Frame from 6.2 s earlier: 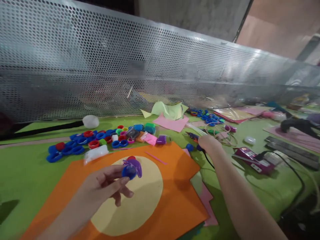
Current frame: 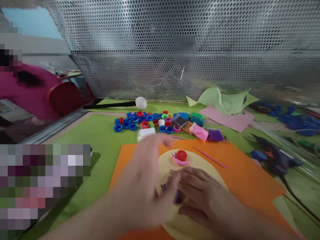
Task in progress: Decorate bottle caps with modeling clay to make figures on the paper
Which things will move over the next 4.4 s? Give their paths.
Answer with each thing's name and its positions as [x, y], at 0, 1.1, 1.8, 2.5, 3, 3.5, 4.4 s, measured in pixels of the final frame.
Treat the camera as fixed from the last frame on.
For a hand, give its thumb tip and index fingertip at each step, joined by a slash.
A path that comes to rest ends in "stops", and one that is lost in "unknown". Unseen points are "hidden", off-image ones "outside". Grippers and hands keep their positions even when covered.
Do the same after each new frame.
purple clay snail with blue bottle cap: [175, 194] [172, 190] [172, 189] [173, 190] [173, 189] [172, 188] [170, 193]
left hand: [169, 161]/[166, 139] [166, 177]/[162, 153] [165, 174]/[161, 152] [164, 173]/[158, 148] [157, 174]/[151, 150] [167, 208]/[163, 150] [171, 205]/[172, 152]
right hand: [178, 208]/[168, 179] [177, 200]/[172, 171] [177, 197]/[169, 174] [180, 198]/[171, 174] unknown

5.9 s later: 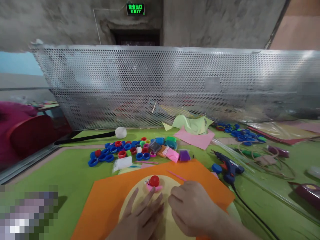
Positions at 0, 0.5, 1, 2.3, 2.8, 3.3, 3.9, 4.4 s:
left hand: [153, 222]/[165, 208] [157, 224]/[167, 208] [155, 224]/[164, 209] outside/[167, 214] outside/[157, 224] [135, 203]/[137, 180] [136, 206]/[140, 185] [136, 204]/[140, 184]
right hand: [174, 205]/[176, 211] [174, 195]/[177, 200] [182, 197]/[176, 202] [170, 203]/[165, 203] [182, 168]/[175, 158] [186, 167]/[182, 156] [185, 168]/[179, 158] [184, 161]/[178, 156]

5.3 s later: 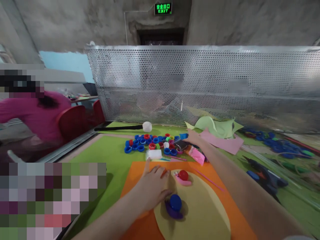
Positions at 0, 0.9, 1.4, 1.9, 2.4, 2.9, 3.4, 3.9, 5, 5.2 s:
packet of blue modeling clay: [183, 136] [187, 174] [206, 168] [194, 173] [196, 168] [205, 183] [205, 185] [209, 188] [205, 192] [208, 193]
left hand: [172, 189]/[171, 172] [174, 169]/[172, 179] [203, 177]/[194, 187] [208, 194]/[197, 205] [191, 178]/[186, 189] [202, 185]/[198, 201] [196, 188]/[192, 201] [191, 181]/[194, 183] [195, 195]/[205, 191] [194, 193]/[201, 194]
right hand: [183, 135]/[184, 131] [201, 179]/[197, 176] [203, 173]/[207, 186] [200, 185]/[205, 197] [199, 176]/[208, 185] [207, 185]/[222, 194] [210, 197]/[212, 174] [202, 196]/[196, 182] [195, 200]/[192, 169] [198, 194]/[195, 164]

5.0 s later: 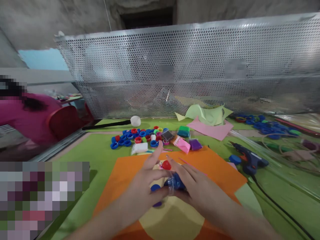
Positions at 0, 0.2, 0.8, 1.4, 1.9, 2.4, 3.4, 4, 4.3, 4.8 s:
packet of blue modeling clay: [176, 183] [178, 183] [180, 181] [181, 192] [182, 185] [180, 193] [181, 181] [179, 184] [185, 172] [187, 171]
small piece of blue clay: hidden hidden hidden hidden [163, 181] [157, 191] [163, 175] [157, 187] [145, 141] [150, 151]
left hand: [168, 186]/[178, 181] [167, 184]/[174, 184] [163, 174]/[173, 177] [169, 184]/[174, 185] [166, 181]/[173, 172] [163, 195]/[174, 188] [161, 177]/[167, 171] [162, 186]/[164, 184] [137, 144]/[146, 140] [153, 152]/[152, 142]
right hand: [168, 190]/[166, 161] [170, 185]/[167, 156] [171, 189]/[172, 154] [170, 205]/[166, 163] [173, 194]/[172, 155] [172, 202]/[168, 162] [175, 188]/[171, 169] [171, 192]/[169, 183] [178, 175]/[176, 166] [179, 171]/[179, 165]

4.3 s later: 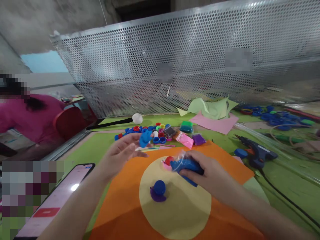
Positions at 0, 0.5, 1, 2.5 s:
packet of blue modeling clay: [188, 167] [189, 166] [188, 168] [184, 182]
small piece of blue clay: [145, 139] [151, 148] [152, 149] [157, 184]
left hand: [138, 142]/[146, 137] [154, 149]/[154, 139] [155, 145]/[154, 151] [167, 184]/[173, 185]
right hand: [181, 171]/[178, 162] [181, 167]/[181, 161] [180, 169]/[179, 162] [178, 187]/[176, 181]

